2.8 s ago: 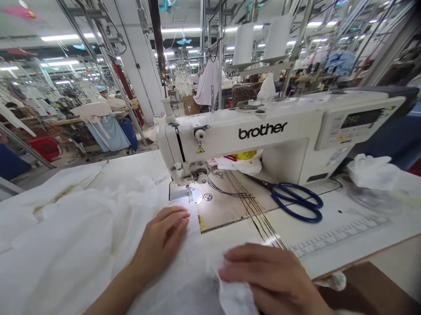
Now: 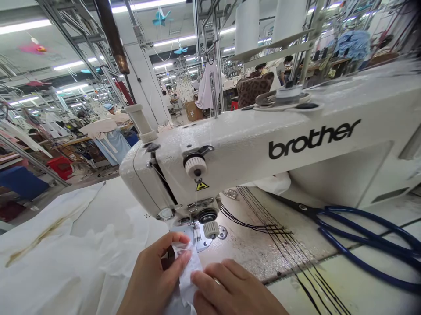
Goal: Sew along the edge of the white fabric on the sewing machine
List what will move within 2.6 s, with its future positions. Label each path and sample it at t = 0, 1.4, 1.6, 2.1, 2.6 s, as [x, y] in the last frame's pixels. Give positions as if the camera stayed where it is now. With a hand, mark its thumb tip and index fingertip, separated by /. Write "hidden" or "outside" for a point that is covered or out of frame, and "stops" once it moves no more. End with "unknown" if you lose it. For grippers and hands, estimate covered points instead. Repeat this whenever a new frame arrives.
white fabric: [109, 258] [117, 260] [118, 260] [117, 254] [116, 254]
left hand: [188, 251]/[186, 247] [186, 233]/[185, 237] [185, 230]/[187, 242] [183, 231]/[181, 241] unknown
right hand: [209, 280]/[201, 294] [210, 271]/[202, 274] [211, 267]/[203, 268] stops

